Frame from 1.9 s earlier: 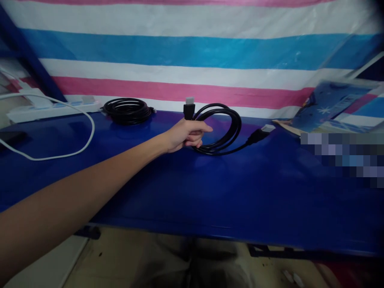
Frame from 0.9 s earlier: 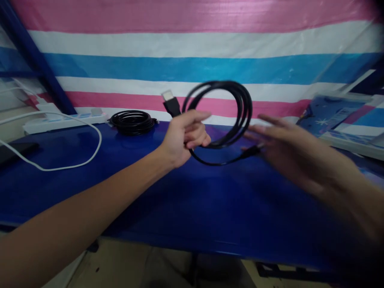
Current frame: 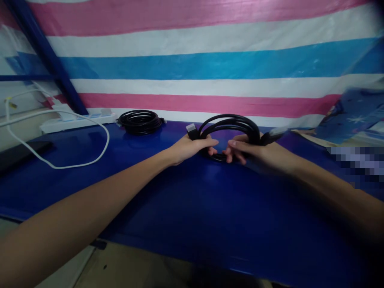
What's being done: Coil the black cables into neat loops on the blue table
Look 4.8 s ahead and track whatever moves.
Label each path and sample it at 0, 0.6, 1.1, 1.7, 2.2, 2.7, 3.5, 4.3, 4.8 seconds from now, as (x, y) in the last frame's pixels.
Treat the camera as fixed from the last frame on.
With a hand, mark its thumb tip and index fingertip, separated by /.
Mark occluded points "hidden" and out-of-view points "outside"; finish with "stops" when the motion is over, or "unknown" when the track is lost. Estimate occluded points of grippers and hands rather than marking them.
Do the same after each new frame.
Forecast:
black HDMI cable: (228, 136) (226, 129) (229, 131) (222, 134) (222, 134) (231, 129) (239, 130) (231, 139) (221, 135)
left hand: (220, 141)/(212, 149) (215, 132)/(209, 134) (220, 142)/(222, 145) (211, 139)/(211, 138) (210, 137)/(209, 136) (221, 136)/(216, 141) (233, 154)/(209, 147) (223, 159)/(211, 152) (217, 125)/(204, 137)
right hand: (228, 142)/(226, 151) (228, 140)/(228, 140) (226, 138)/(226, 143) (232, 141)/(230, 144) (228, 147)/(228, 150) (235, 139)/(231, 136) (242, 137)/(239, 140) (234, 142)/(233, 143) (227, 142)/(223, 143)

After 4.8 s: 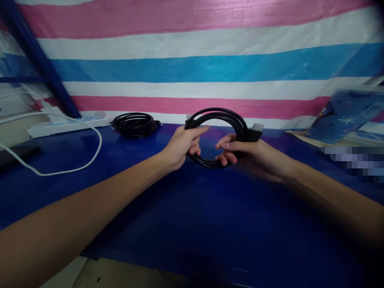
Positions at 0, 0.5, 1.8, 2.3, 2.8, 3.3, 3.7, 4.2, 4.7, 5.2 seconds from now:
black HDMI cable: (216, 138) (218, 140) (218, 140) (218, 139) (218, 139) (218, 139) (217, 140) (218, 139) (218, 139) (227, 129)
left hand: (212, 127)/(199, 139) (212, 137)/(200, 140) (213, 139)/(199, 140) (212, 139)/(198, 141) (212, 139)/(197, 142) (212, 139)/(197, 141) (212, 139)/(197, 142) (212, 139)/(197, 142) (212, 139)/(198, 142) (218, 138)/(212, 133)
right hand: (222, 145)/(219, 146) (221, 150)/(220, 150) (222, 150)/(220, 150) (222, 151)/(219, 151) (222, 150)/(220, 150) (221, 150)/(219, 150) (222, 150)/(220, 150) (222, 150)/(221, 150) (222, 149)/(220, 150) (235, 129)/(230, 124)

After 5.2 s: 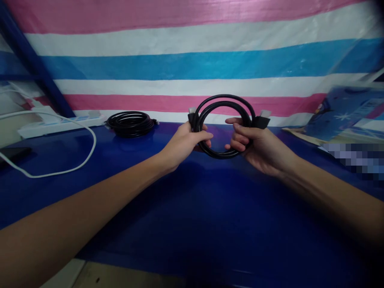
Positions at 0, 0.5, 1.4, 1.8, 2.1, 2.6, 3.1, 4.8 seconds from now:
black HDMI cable: (224, 126) (218, 130) (219, 135) (223, 134) (216, 135) (222, 132) (223, 134) (237, 131)
left hand: (214, 135)/(209, 130) (205, 146)/(201, 138) (208, 133)/(205, 142) (213, 142)/(211, 139) (213, 122)/(195, 137) (215, 135)/(207, 136) (215, 150)/(207, 151) (227, 149)/(230, 133)
right hand: (231, 126)/(226, 121) (224, 137)/(221, 133) (224, 140)/(220, 138) (227, 136)/(223, 131) (221, 140)/(218, 139) (227, 136)/(225, 133) (228, 138)/(227, 136) unknown

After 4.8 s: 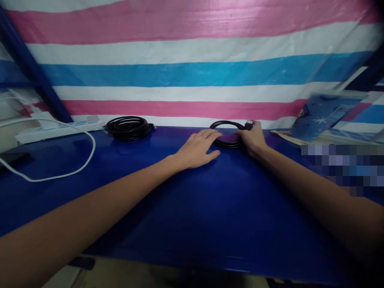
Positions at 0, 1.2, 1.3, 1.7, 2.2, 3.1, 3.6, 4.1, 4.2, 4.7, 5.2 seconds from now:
black HDMI cable: (228, 134) (224, 133) (223, 133) (222, 133) (220, 132) stops
black HDMI cable: (128, 126) (130, 121) (130, 121) (126, 116) (128, 125) (100, 70) (190, 147) (190, 139) (187, 136) (175, 143) (170, 144)
left hand: (219, 151)/(223, 136) (139, 131)/(135, 129) (137, 131)/(134, 131) (117, 105)/(114, 108) (139, 135)/(132, 132) (82, 67)/(93, 67) (172, 132)/(169, 129) (170, 122)/(162, 139) (167, 119)/(163, 137) (161, 118)/(166, 117) (168, 113)/(175, 119)

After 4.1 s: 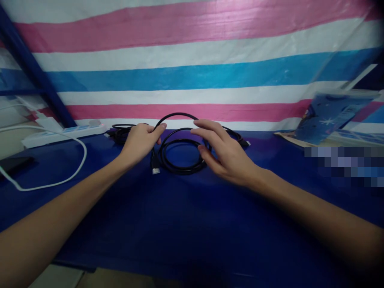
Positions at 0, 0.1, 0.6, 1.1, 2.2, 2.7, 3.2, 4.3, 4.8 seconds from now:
black HDMI cable: (182, 146) (181, 143) (177, 147) (182, 145) (210, 141) (214, 161) (203, 161) (212, 135) (212, 148)
left hand: (167, 126)/(159, 144) (164, 123)/(161, 142) (158, 123)/(163, 122) (164, 118)/(171, 124) (193, 131)/(200, 121) (224, 129)/(205, 147) (222, 138)/(221, 128) unknown
right hand: (205, 146)/(189, 131) (205, 140)/(198, 119) (203, 132)/(203, 131) (171, 156)/(167, 141) (243, 87)/(233, 115) (218, 122)/(210, 123) (214, 113)/(212, 137) (231, 110)/(225, 112) (222, 133)/(217, 106)

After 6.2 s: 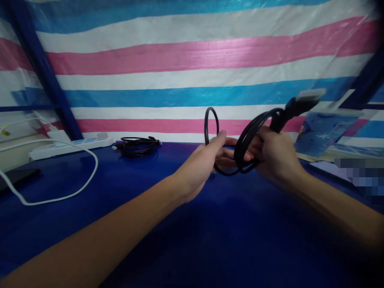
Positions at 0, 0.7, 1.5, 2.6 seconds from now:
black HDMI cable: (247, 142) (242, 171) (227, 152) (229, 153)
left hand: (227, 131)/(239, 144) (303, 208)/(253, 215) (227, 150)/(211, 158) (229, 138)/(210, 146)
right hand: (251, 119)/(253, 132) (223, 142)/(231, 151) (227, 145)/(227, 147) (234, 142)/(237, 140)

